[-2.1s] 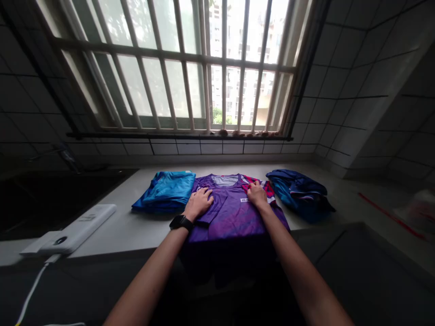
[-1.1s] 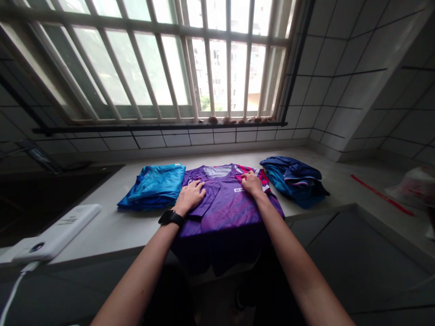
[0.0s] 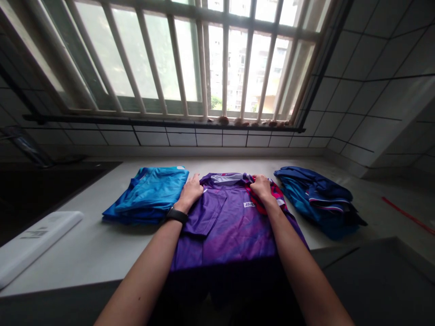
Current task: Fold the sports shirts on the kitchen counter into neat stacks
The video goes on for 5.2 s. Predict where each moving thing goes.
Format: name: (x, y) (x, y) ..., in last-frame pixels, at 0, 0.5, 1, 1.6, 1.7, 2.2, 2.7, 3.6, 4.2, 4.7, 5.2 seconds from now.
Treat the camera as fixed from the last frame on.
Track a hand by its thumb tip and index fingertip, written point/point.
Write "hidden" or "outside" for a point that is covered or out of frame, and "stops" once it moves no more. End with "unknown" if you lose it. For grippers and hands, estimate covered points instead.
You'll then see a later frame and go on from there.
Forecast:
purple sports shirt: (230, 225) (230, 230) (229, 230) (228, 227) (227, 228) (230, 229) (230, 228) (232, 245) (232, 227) (232, 219) (236, 219)
left hand: (200, 185)/(199, 174) (201, 189)/(204, 182) (204, 194)/(207, 182) (207, 186)/(206, 176) (206, 189)/(206, 176) (207, 195)/(210, 185) (205, 193)/(209, 186) (205, 266)/(208, 252) (211, 202)/(210, 199) (211, 187)/(210, 185) (208, 184)/(205, 182)
right hand: (252, 184)/(250, 180) (245, 186)/(244, 183) (240, 184)/(246, 181) (239, 182)/(243, 172) (240, 185)/(241, 173) (247, 183)/(252, 184) (240, 178)/(247, 182) (269, 246)/(266, 250) (255, 200)/(245, 196) (250, 184)/(244, 183) (260, 187)/(256, 187)

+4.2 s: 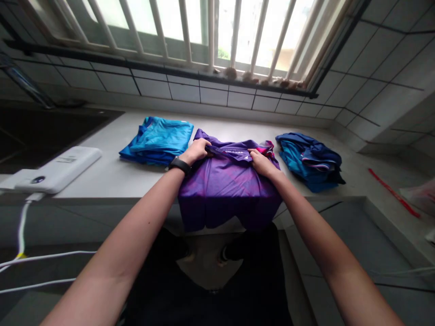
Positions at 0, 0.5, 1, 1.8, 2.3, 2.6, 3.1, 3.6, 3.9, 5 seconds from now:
purple sports shirt: (230, 179) (229, 174) (234, 170) (233, 172) (236, 164) (236, 166) (234, 165) (230, 166) (232, 169) (228, 174)
left hand: (212, 156)/(212, 154) (213, 144)/(211, 143) (211, 135)/(208, 134) (202, 172)/(209, 171) (200, 167)/(204, 168) (204, 182)/(198, 185) (203, 180)/(206, 174) (225, 197)/(234, 194) (209, 175)/(209, 166) (206, 171)/(206, 159)
right hand: (252, 160)/(244, 156) (250, 146)/(243, 145) (259, 145)/(255, 145) (262, 197)/(257, 177) (268, 171)/(262, 171) (286, 182)/(272, 182) (281, 184)/(272, 188) (265, 184)/(265, 172) (264, 184)/(265, 172) (248, 152)/(244, 145)

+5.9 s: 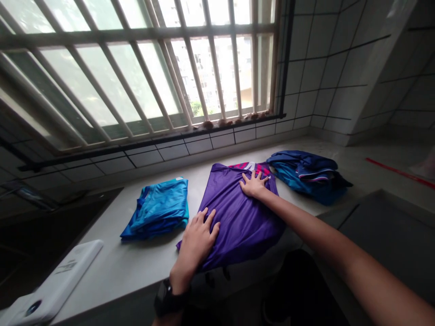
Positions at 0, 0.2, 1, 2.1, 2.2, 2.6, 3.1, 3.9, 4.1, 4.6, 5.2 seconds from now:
purple sports shirt: (235, 213) (239, 210) (239, 209) (232, 203) (231, 204) (228, 202) (230, 202) (228, 209) (225, 213) (233, 232) (232, 212)
left hand: (218, 224)/(216, 211) (228, 225)/(222, 213) (213, 257)/(225, 246) (216, 209)/(219, 202) (217, 212)/(219, 204) (216, 211)/(213, 198) (212, 198)/(208, 191) (221, 215)/(208, 223) (225, 224)/(215, 235) (195, 269)/(209, 261) (214, 225)/(216, 214)
right hand: (240, 181)/(244, 175) (237, 179)/(236, 173) (282, 234)/(265, 231) (249, 197)/(241, 200) (248, 195)/(240, 192) (243, 191)/(237, 189) (242, 191)/(239, 185) (245, 262)/(231, 237) (251, 245)/(238, 239) (276, 245)/(272, 253) (245, 216)/(242, 205)

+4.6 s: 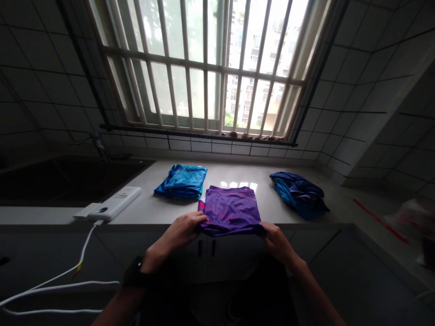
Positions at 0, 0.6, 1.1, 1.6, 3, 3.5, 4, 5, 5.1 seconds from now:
purple sports shirt: (231, 210) (232, 201) (227, 211) (190, 158) (188, 175) (186, 180) stops
navy polo shirt: (300, 187) (300, 187) (300, 187) (300, 187) (300, 187) (292, 184) (277, 169) (236, 188) (236, 188)
left hand: (199, 224)/(209, 223) (217, 205)/(219, 199) (208, 229)/(219, 219) (180, 183)/(186, 169) (190, 197)/(183, 186) (188, 197)/(184, 186) (188, 197)/(184, 186) (213, 200)/(212, 190) (222, 200)/(221, 191)
right hand: (257, 227)/(253, 233) (241, 207)/(240, 200) (240, 211)/(242, 208) (204, 151)/(205, 142) unknown

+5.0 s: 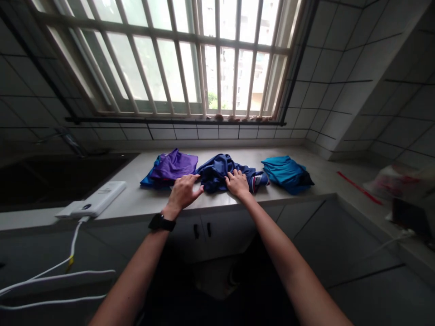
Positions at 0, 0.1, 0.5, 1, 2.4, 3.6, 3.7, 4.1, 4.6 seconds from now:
left hand: (202, 186)/(200, 176) (211, 186)/(209, 177) (212, 185)/(209, 182) stops

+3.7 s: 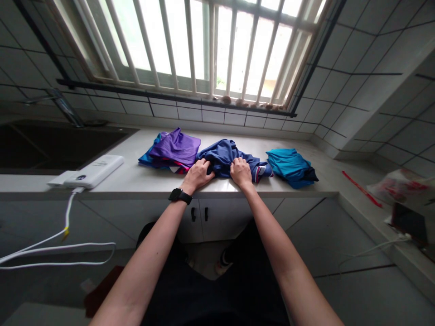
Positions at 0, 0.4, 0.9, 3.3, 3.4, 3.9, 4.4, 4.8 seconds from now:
navy polo shirt: (227, 158) (226, 158) (226, 156) (237, 180) (237, 182) (232, 181) (235, 186) (235, 175)
left hand: (213, 172)/(211, 168) (213, 172)/(211, 169) (213, 172)/(211, 168) (208, 170)/(212, 168) (209, 171)/(213, 169) (210, 171)/(214, 172) (213, 179)/(216, 177) (211, 175)/(216, 170)
right hand: (232, 164)/(232, 164) (232, 164)/(232, 164) (232, 164)/(233, 164) (254, 163)/(250, 160) (250, 157)/(248, 155) (233, 158)/(233, 160) (245, 128)/(238, 126) (249, 127)/(240, 128)

